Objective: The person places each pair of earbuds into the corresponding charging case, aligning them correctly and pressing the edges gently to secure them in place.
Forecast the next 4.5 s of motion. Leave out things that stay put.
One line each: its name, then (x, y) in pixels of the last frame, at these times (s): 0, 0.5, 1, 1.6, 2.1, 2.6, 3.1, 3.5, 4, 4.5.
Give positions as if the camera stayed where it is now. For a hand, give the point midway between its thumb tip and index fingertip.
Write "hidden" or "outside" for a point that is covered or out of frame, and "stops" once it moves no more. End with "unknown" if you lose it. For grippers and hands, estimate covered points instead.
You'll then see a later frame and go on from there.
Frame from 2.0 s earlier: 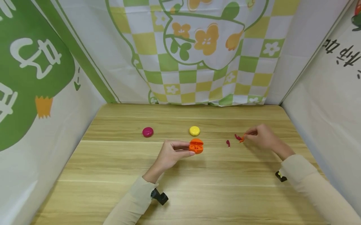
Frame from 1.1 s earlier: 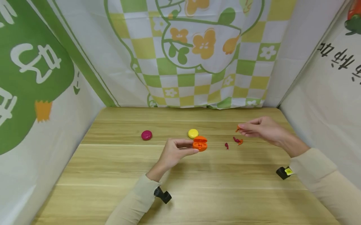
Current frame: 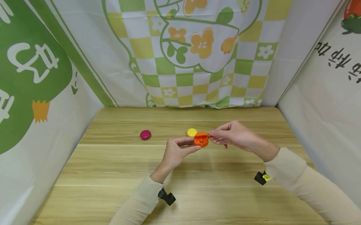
orange earbud: (210, 136) (204, 139) (204, 141) hidden hidden hidden hidden hidden hidden hidden
right hand: (205, 134) (200, 137) (201, 139) (206, 138) (224, 130) (236, 136) (235, 138) (233, 139) (234, 139) (237, 133)

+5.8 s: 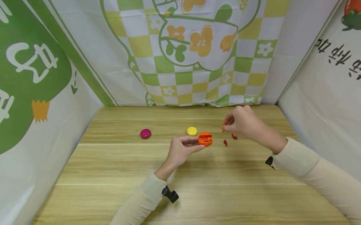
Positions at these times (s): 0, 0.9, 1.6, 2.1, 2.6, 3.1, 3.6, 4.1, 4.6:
orange earbud: (223, 128) (207, 135) hidden hidden hidden hidden hidden hidden hidden
right hand: (218, 128) (202, 137) (202, 139) (200, 140) (199, 141) (205, 131) (201, 136) (200, 136) (198, 137)

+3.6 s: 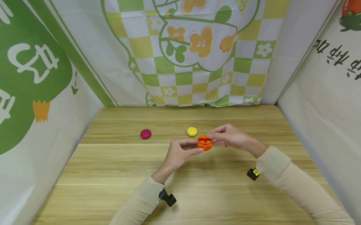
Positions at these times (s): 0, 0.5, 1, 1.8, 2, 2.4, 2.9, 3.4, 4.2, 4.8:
orange earbud charging case: (205, 143) (203, 143) (201, 142) (195, 140) (191, 138) (184, 140) stops
left hand: (196, 145) (195, 144) (193, 143) (189, 141) (185, 140) (177, 141) (175, 141) (175, 141) (147, 136) (135, 134)
right hand: (201, 135) (200, 136) (198, 137) (195, 137) (191, 138) (182, 140) (181, 141) (182, 141) (171, 134) (148, 133)

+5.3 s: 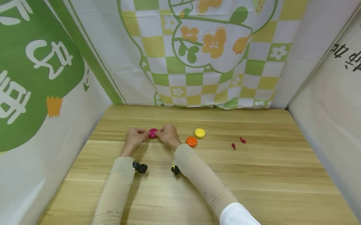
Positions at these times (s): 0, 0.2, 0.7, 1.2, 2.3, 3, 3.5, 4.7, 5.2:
magenta earbud charging case: (153, 133) (153, 134) (156, 130) (175, 131) (213, 155) (217, 155) (218, 155) (212, 148) (212, 149)
left hand: (145, 132) (146, 132) (150, 131) (169, 134) (208, 157) (211, 155) (212, 156) (206, 151) (206, 152)
right hand: (152, 134) (153, 133) (156, 129) (174, 129) (209, 153) (214, 153) (215, 152) (233, 133) (238, 138)

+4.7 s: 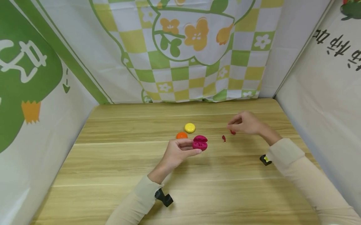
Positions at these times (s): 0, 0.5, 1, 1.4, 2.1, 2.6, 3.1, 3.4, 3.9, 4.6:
magenta earbud: (232, 132) (232, 132) (231, 131) (232, 131) (232, 125) (226, 126) (216, 134) (210, 140) (206, 144) (204, 143)
right hand: (221, 126) (227, 131) (227, 133) (226, 132) (229, 126) (223, 126) (214, 134) (207, 139) (202, 145) (201, 144)

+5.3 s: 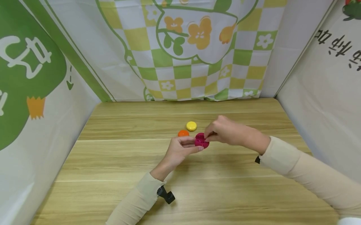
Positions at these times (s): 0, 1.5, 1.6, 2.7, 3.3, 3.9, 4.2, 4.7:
magenta earbud: hidden (225, 137) (225, 137) (228, 128) (223, 126) (212, 131) (205, 134) (201, 138)
right hand: (201, 140) (219, 135) (218, 135) (221, 126) (216, 124) (205, 131) (200, 135) (196, 138)

